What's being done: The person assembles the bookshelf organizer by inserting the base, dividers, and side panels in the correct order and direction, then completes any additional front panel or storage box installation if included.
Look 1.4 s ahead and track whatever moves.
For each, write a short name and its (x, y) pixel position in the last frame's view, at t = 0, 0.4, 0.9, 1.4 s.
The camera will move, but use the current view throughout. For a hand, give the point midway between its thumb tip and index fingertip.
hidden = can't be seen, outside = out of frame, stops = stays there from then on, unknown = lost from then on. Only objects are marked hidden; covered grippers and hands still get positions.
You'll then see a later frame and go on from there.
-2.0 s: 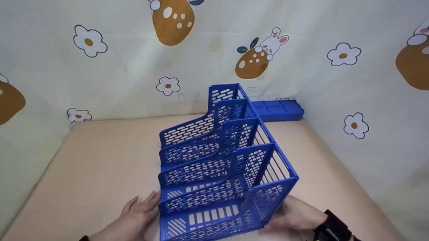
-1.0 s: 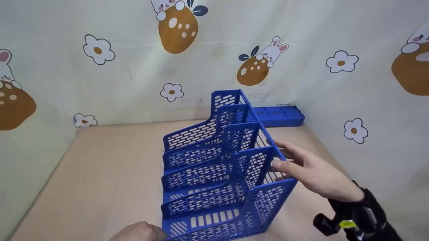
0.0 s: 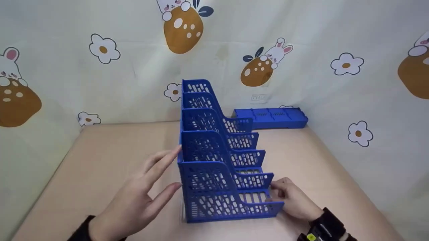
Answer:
blue mesh file rack: (216, 161) (218, 158) (201, 153) (205, 152)
left hand: (175, 169) (184, 174) (152, 135) (151, 99)
right hand: (264, 191) (260, 148) (243, 187) (258, 96)

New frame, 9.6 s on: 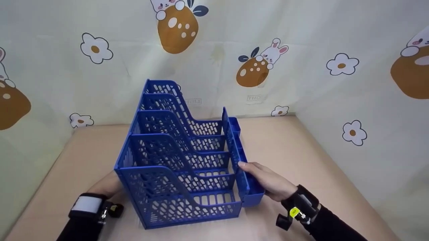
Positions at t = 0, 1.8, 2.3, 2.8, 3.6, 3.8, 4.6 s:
blue mesh file rack: hidden hidden hidden (181, 158) (202, 143) (202, 142) (204, 115)
long blue compartment storage box: (244, 161) (241, 172) (240, 172) (241, 171) (209, 210) (213, 207) (209, 165)
right hand: (238, 165) (227, 155) (226, 159) (226, 150) (230, 175) unknown

